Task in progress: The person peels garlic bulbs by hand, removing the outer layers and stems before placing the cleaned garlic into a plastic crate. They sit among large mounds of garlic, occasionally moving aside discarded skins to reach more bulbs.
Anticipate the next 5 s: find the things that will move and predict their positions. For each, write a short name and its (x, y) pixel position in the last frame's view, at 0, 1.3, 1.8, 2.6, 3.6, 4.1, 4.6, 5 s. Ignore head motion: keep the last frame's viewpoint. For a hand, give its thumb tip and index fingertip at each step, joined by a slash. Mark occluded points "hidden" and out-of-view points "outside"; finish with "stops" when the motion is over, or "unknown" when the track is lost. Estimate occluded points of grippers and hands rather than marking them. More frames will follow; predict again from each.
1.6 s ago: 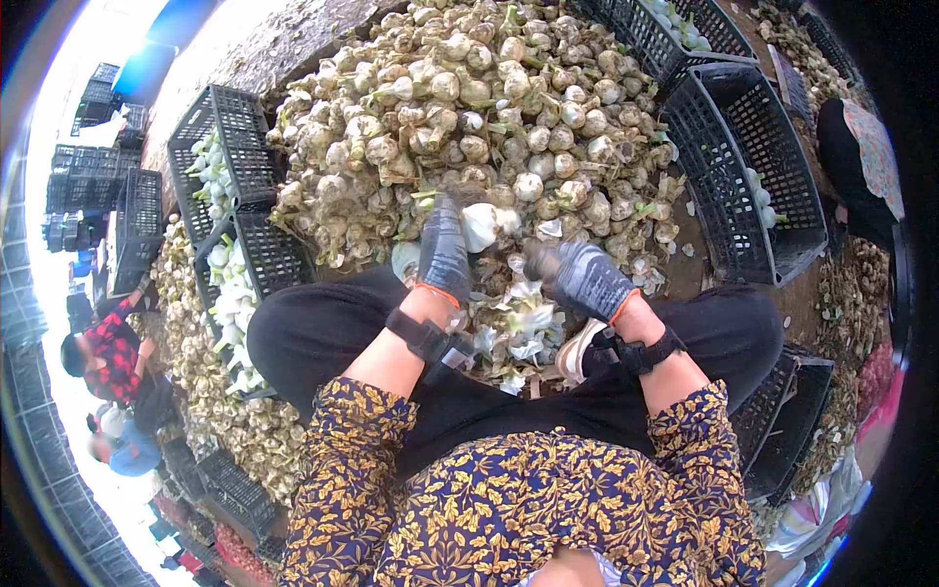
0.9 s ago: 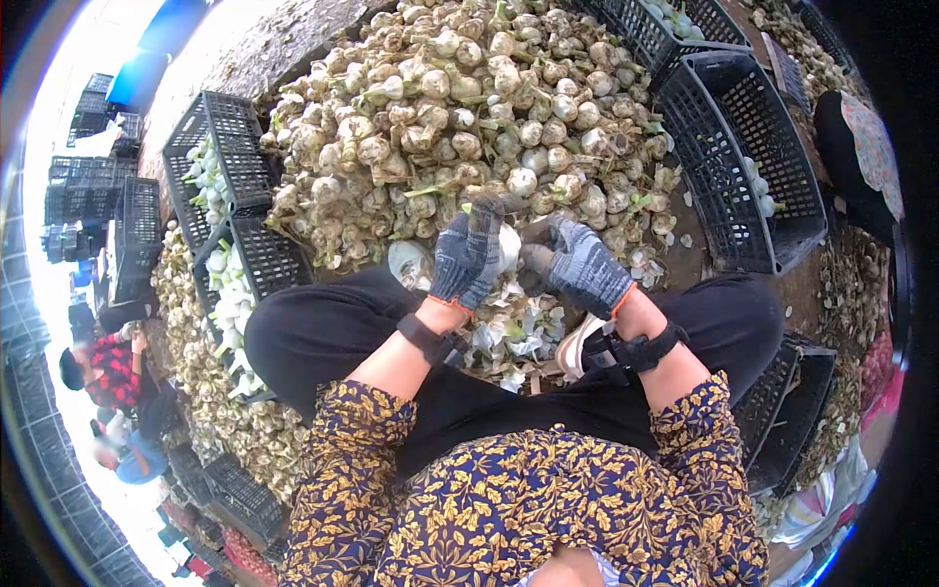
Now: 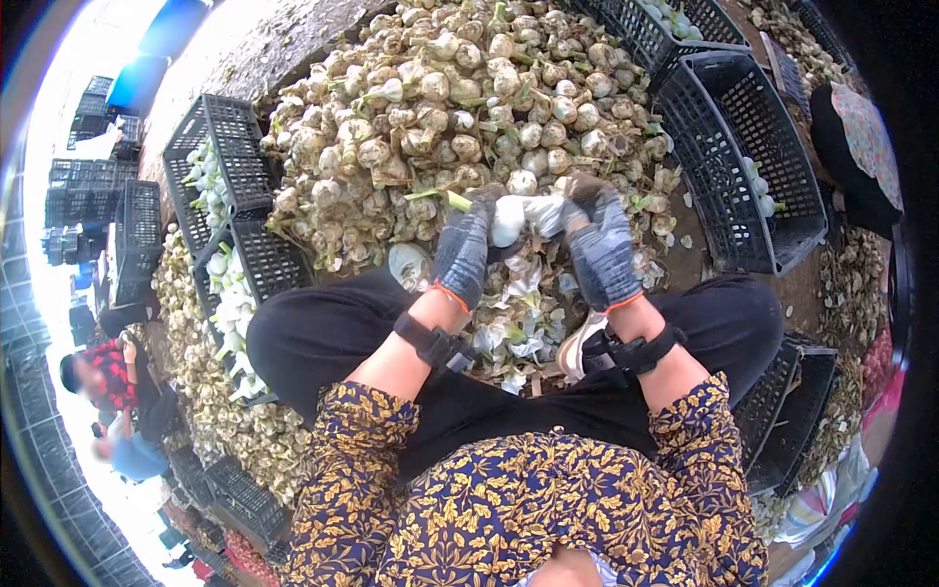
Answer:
garlic bulb with green stem: (506, 220) (768, 207) stops
small garlic bulb with green stem: hidden (534, 199) (539, 212) (530, 244) (540, 227) (529, 234) (487, 199) (492, 222)
left hand: (484, 197)/(497, 196) (564, 215)/(544, 185) (526, 184)/(511, 174) (522, 222)/(526, 201) (526, 216)/(522, 202) (532, 221)/(538, 213) (467, 180)/(484, 175) (472, 190)/(486, 187)
right hand: (571, 206)/(573, 185) (557, 296)/(556, 288) (559, 230)/(569, 216) (547, 249)/(535, 239) (565, 227)/(569, 218) (563, 234)/(558, 224) (586, 210)/(587, 206) (525, 242)/(516, 219)

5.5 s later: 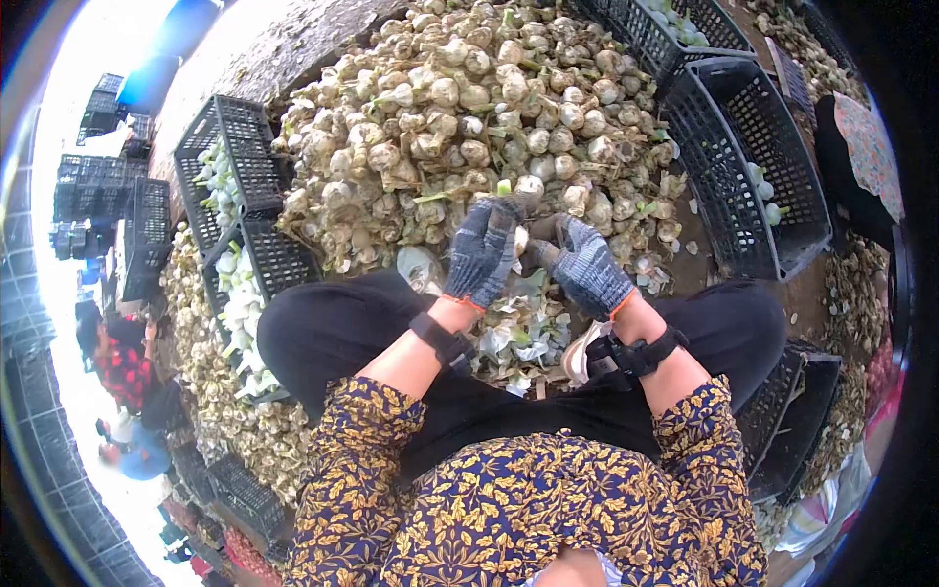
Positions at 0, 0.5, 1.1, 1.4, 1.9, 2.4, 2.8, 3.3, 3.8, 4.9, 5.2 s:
small garlic bulb with green stem: (516, 238) (521, 233) (511, 233) (513, 231) (409, 245) hidden hidden hidden hidden hidden hidden
large garlic bulb with green stem: hidden hidden hidden hidden hidden hidden (376, 166) (493, 192) (520, 249) (517, 233) (531, 243)
left hand: (502, 211)/(520, 207) (508, 212)/(514, 203) (504, 204)/(503, 199) (504, 205)/(509, 199) (385, 222)/(401, 225) (325, 159)/(312, 167) (382, 172)/(370, 170) (479, 210)/(481, 204) (506, 233)/(500, 210) (524, 224)/(517, 216) (533, 235)/(525, 221)
right hand: (531, 248)/(531, 236) (525, 235)/(524, 233) (549, 233)/(549, 227) (543, 232)/(542, 223) (517, 336)/(522, 316) (513, 335)/(516, 310) (525, 310)/(529, 300) (514, 264)/(532, 210) (549, 247)/(534, 234) (560, 240)/(557, 233) (562, 234)/(560, 230)

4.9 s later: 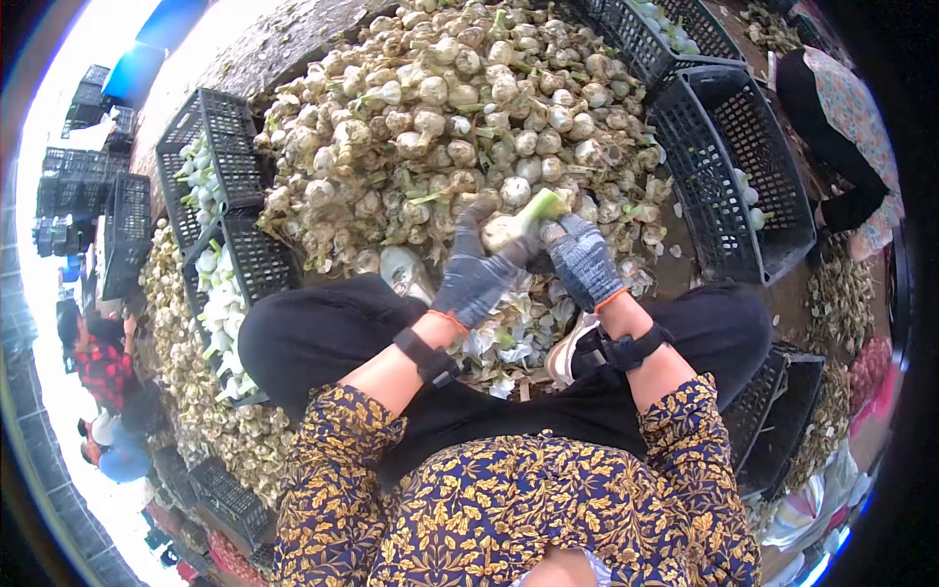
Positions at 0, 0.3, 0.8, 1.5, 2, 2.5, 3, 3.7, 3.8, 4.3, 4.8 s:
large garlic bulb with green stem: (506, 235) (519, 245) (508, 243) (484, 237) (467, 239) (492, 246) (482, 221) (489, 239) (486, 239) (491, 239) (478, 231)
left hand: (516, 226)/(506, 218) (523, 237)/(515, 223) (510, 229)/(515, 223) (451, 202)/(439, 184) (454, 236)/(452, 208) (476, 205)/(484, 211) (458, 196)/(473, 199) (464, 200)/(467, 191) (451, 196)/(468, 199) (472, 200)/(476, 203) (444, 198)/(465, 200)
right hand: (549, 242)/(546, 235) (552, 236)/(549, 233) (555, 237)/(546, 230) (524, 227)/(522, 223) (502, 254)/(496, 248) (518, 246)/(516, 236) (564, 209)/(553, 205) (502, 239)/(512, 230) (503, 241)/(509, 235) (505, 238)/(500, 249) (517, 239)/(516, 243)

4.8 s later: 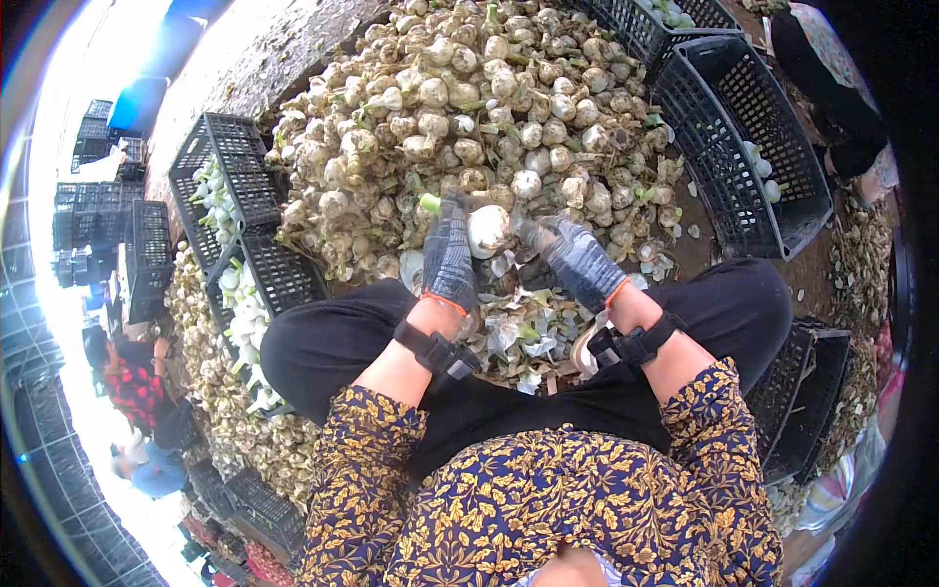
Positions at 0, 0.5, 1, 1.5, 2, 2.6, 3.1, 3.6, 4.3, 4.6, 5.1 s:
large garlic bulb with green stem: (487, 229) (496, 236) (491, 242) (501, 228) (498, 230) (501, 243) (652, 145) (772, 193) stops
small garlic bulb with long thin stem: hidden hidden hidden hidden hidden hidden hidden (444, 222) (527, 225) (529, 245) (523, 240)
left hand: (449, 199)/(472, 199) (460, 199)/(489, 199) (459, 200)/(478, 210) (469, 202)/(480, 203) (467, 199)/(479, 205) (481, 212)/(500, 222) (664, 107)/(668, 124) (452, 197)/(458, 208) (519, 221)/(509, 218) (511, 227)/(516, 210) (510, 225)/(508, 210)
right hand: (525, 234)/(526, 238) (517, 244)/(517, 236) (529, 256)/(519, 242) (510, 233)/(525, 230) (525, 247)/(523, 229) (534, 252)/(528, 232) (542, 323)/(533, 305) (551, 310)/(548, 306) (544, 250)/(549, 226) (542, 232)/(547, 242) (536, 232)/(540, 230)

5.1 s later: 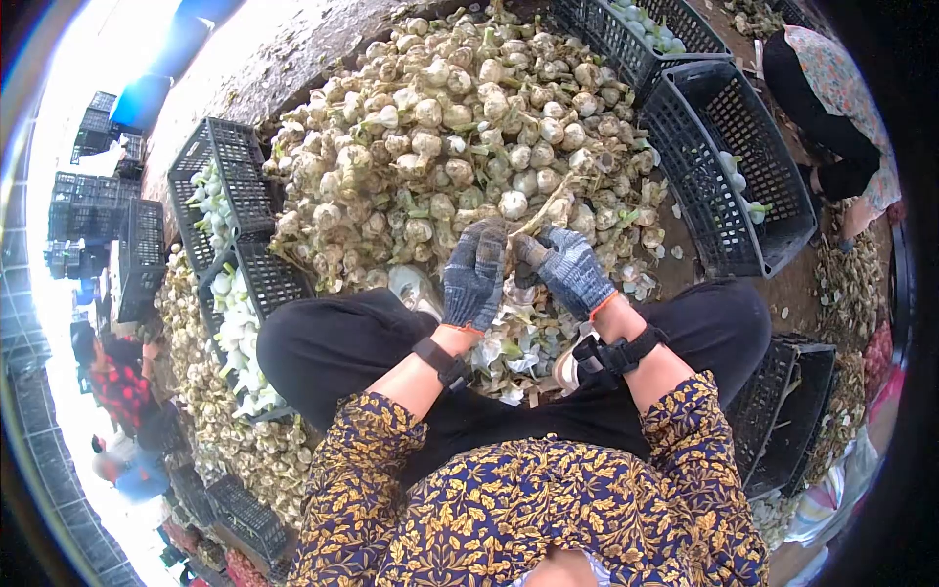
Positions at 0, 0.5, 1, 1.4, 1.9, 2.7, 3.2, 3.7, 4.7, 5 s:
small garlic bulb with long thin stem: (508, 255) (503, 259) (515, 249) (520, 252) (521, 243) (486, 225) (469, 246) (494, 262) (472, 245) (467, 267)
left hand: (495, 240)/(495, 227) (480, 231)/(504, 241) (500, 237)/(509, 236) (506, 239)/(514, 236) (501, 238)/(521, 234) (465, 213)/(480, 205) (439, 211)/(460, 218) (481, 232)/(499, 225) (449, 223)/(469, 226) (447, 235)/(465, 249)
right hand: (520, 248)/(524, 246) (529, 260)/(536, 250) (535, 246)/(538, 230) (538, 246)/(542, 235) (545, 246)/(537, 240) (566, 224)/(557, 218) (500, 277)/(501, 278) (505, 260)/(505, 264) (512, 279)/(503, 268) (509, 312)/(512, 296)

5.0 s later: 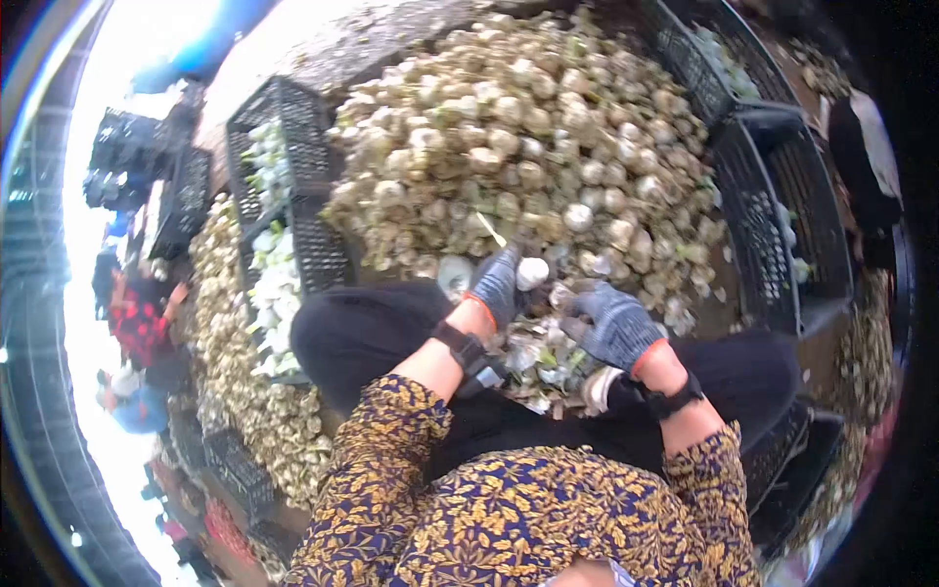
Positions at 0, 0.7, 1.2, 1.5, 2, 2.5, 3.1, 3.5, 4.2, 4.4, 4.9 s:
large garlic bulb with thick stem: hidden hidden (445, 163) (574, 270) (574, 280) (566, 276) (572, 278) (568, 271) (577, 263) (569, 257) (567, 250)
left hand: (518, 236)/(532, 253) (418, 167)/(379, 156) (462, 163)/(437, 157) (567, 259)/(544, 243) (568, 260)/(564, 259) (553, 241)/(555, 226) (558, 244)/(559, 226) (551, 232)/(569, 246) (551, 240)/(564, 247) (549, 227)/(587, 238) (552, 244)/(564, 253)
right hand: (568, 324)/(572, 309) (555, 326)/(561, 307) (558, 300)/(562, 291) (576, 288)/(593, 249) (571, 298)/(580, 278) (594, 261)/(587, 260) (604, 274)/(596, 258) (606, 270)/(608, 266) (608, 261)/(609, 255) (605, 255)/(603, 249) (593, 264)/(602, 253)

